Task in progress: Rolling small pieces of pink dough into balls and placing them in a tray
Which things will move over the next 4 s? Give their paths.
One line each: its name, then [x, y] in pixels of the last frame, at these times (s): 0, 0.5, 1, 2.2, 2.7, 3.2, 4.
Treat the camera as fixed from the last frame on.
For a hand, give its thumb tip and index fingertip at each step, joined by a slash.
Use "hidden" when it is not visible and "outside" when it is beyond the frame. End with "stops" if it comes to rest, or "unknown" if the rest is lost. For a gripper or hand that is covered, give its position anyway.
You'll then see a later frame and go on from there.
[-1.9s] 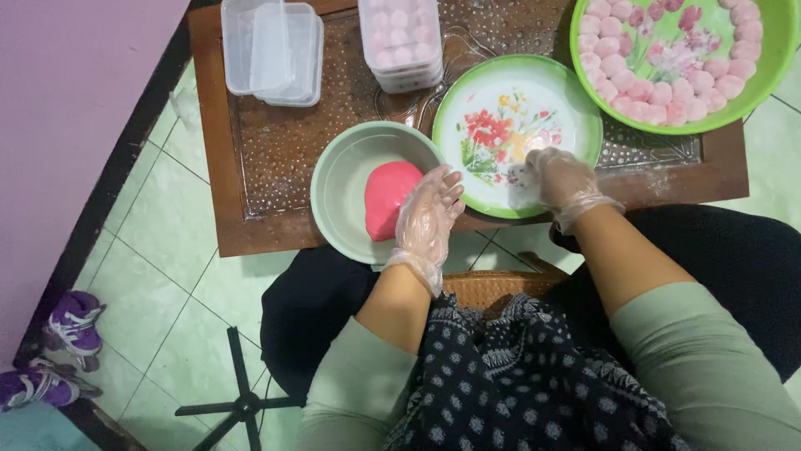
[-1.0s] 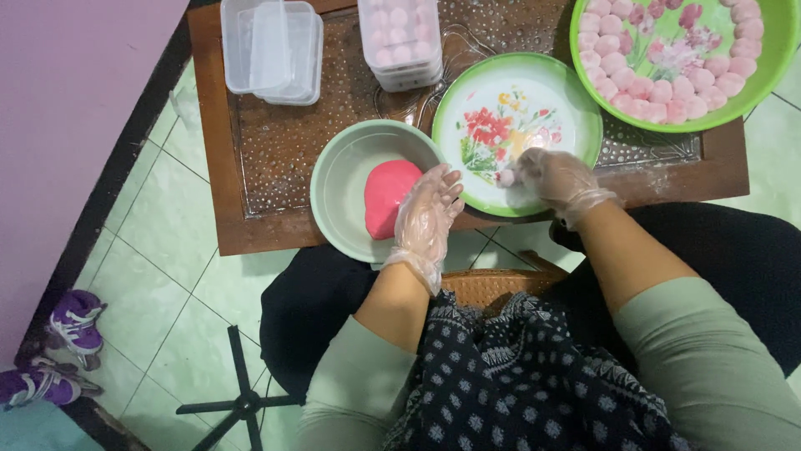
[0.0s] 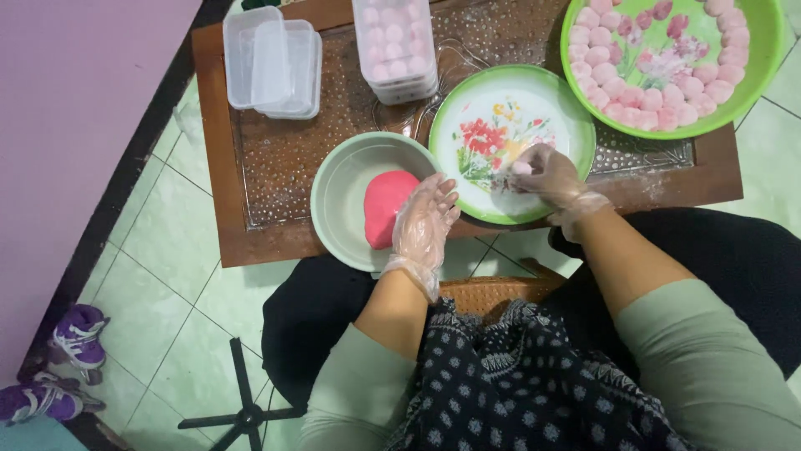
flour-coated pale pink dough ball: [521, 168] [519, 171] [625, 80] outside outside [611, 20] [611, 20]
left hand: [433, 186]/[440, 176] [435, 193]/[442, 181] [448, 187]/[454, 182] [430, 215]/[440, 206] [438, 205]/[447, 202] [440, 195]/[448, 193] [337, 212]/[332, 207]
right hand: [512, 184]/[519, 165] [517, 172]/[521, 174] [622, 93]/[613, 86] outside outside [604, 29]/[601, 34] [459, 220]/[455, 208]

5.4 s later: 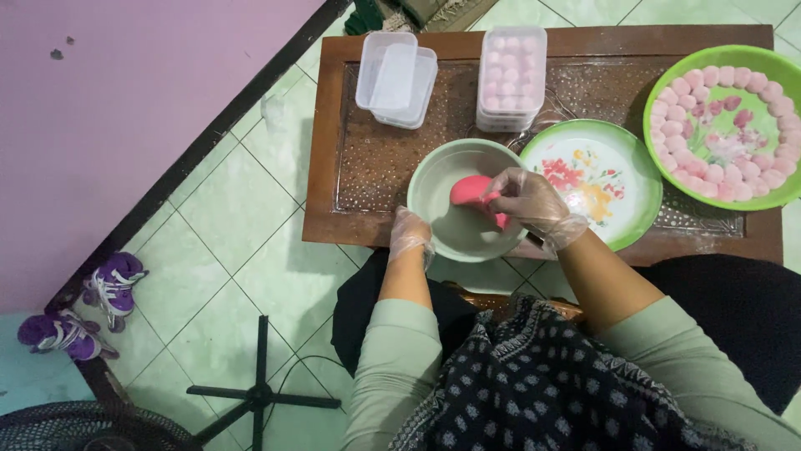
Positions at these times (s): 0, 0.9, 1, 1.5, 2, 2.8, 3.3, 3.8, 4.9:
small piece of bright pink dough: [491, 198] [482, 194] [485, 192] [481, 211] [484, 202] [490, 201] [488, 212] [493, 206] [502, 214]
left hand: [419, 225]/[411, 217] [493, 222]/[495, 207] [486, 215]/[486, 210] [480, 217]/[477, 218] [486, 211]/[479, 203] [480, 206]/[479, 204] [465, 222]/[480, 207] [469, 220]/[478, 220] [484, 212]/[478, 222]
right hand: [486, 205]/[487, 194] [482, 199]/[483, 184] [489, 194]/[490, 179] [475, 222]/[471, 200] [491, 204]/[486, 184] [494, 209]/[491, 185] [478, 216]/[479, 203] [492, 217]/[483, 192] [500, 221]/[498, 212]

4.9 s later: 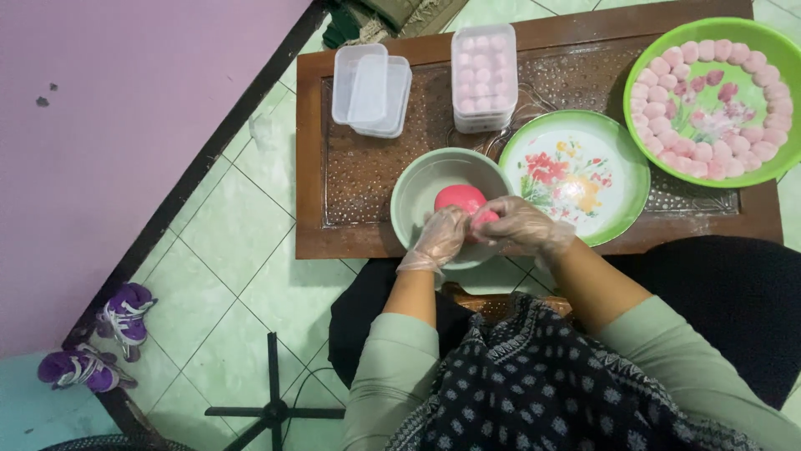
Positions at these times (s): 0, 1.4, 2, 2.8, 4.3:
small piece of bright pink dough: [483, 219] [618, 201] [638, 198] [636, 190] [633, 185]
left hand: [467, 218]/[463, 227] [619, 193]/[613, 205] [645, 193]/[631, 183] [635, 192]/[626, 181] [607, 191]/[603, 195]
right hand: [477, 230]/[475, 220] [648, 193]/[630, 195] [635, 212]/[623, 165] [648, 194]/[630, 166] [671, 165]/[659, 163]

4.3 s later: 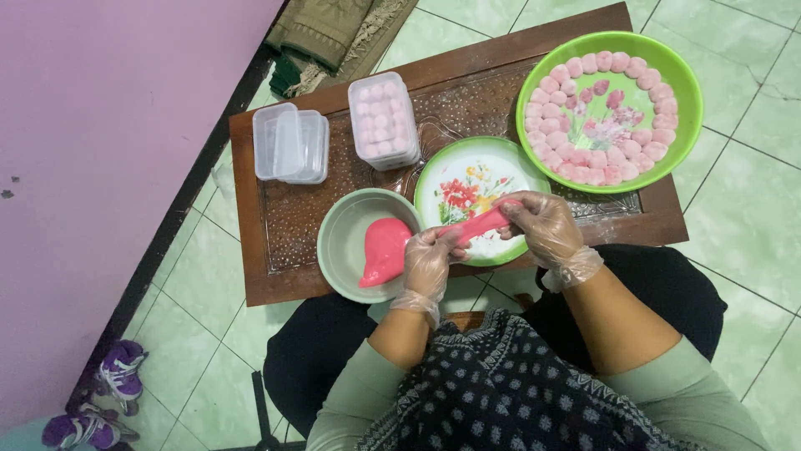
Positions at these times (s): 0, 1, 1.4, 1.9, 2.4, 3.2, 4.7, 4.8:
small piece of bright pink dough: [479, 223] [462, 226] [477, 225] [470, 228] [483, 226] [492, 225] [481, 229] [481, 225]
left hand: [459, 230]/[459, 234] [462, 231]/[466, 229] [470, 229]/[472, 220] [478, 235]/[467, 220] [476, 233]/[470, 228] [453, 227]/[465, 237] [480, 232]/[475, 221] [478, 231]/[473, 223]
right hand: [504, 203]/[498, 200] [489, 222]/[488, 193] [478, 231]/[472, 213] [475, 236]/[471, 213] [490, 216]/[489, 204] [519, 197]/[515, 190] [477, 237]/[475, 219] [482, 231]/[481, 213]

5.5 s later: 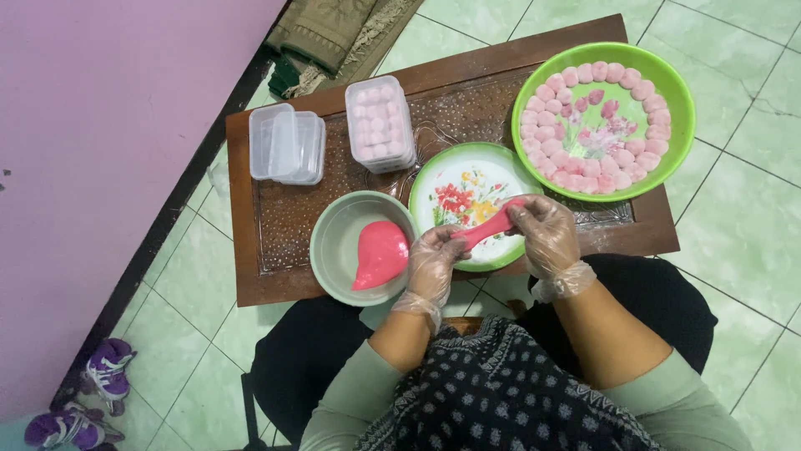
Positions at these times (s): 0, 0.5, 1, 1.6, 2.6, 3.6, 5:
small piece of bright pink dough: [486, 228] [493, 224] [459, 229] [470, 234] [481, 232] [480, 229] [474, 233]
left hand: [465, 237]/[458, 231] [460, 235]/[454, 229] [467, 234]/[460, 220] [478, 238]/[464, 223] [464, 236]/[463, 237] [476, 236]/[476, 231] [484, 238]/[470, 231]
right hand: [511, 206]/[512, 203] [532, 190]/[528, 199] [461, 240]/[457, 220] [470, 241]/[464, 219] [499, 210]/[498, 208] [469, 235]/[485, 233] [469, 236]/[469, 224]

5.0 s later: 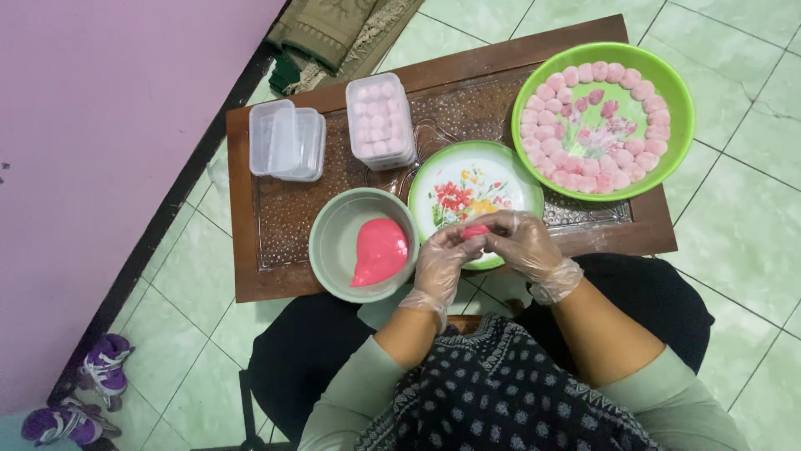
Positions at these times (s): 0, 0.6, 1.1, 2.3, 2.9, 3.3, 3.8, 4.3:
small piece of bright pink dough: [474, 232] [488, 225] [489, 220] [484, 232] [493, 223] [489, 225] [462, 225] [472, 234]
left hand: [484, 237]/[470, 230] [468, 237]/[464, 237] [459, 233]/[457, 236] [483, 239]/[475, 234] [474, 240]/[467, 235] [471, 240]/[466, 237] [465, 235]/[459, 224] [475, 240]/[466, 229]
right hand: [470, 235]/[469, 222] [507, 207]/[507, 201] [514, 195]/[521, 191] [490, 221]/[488, 213] [515, 201]/[510, 196] [504, 204]/[506, 200] [474, 237]/[475, 206] [473, 246]/[472, 217]

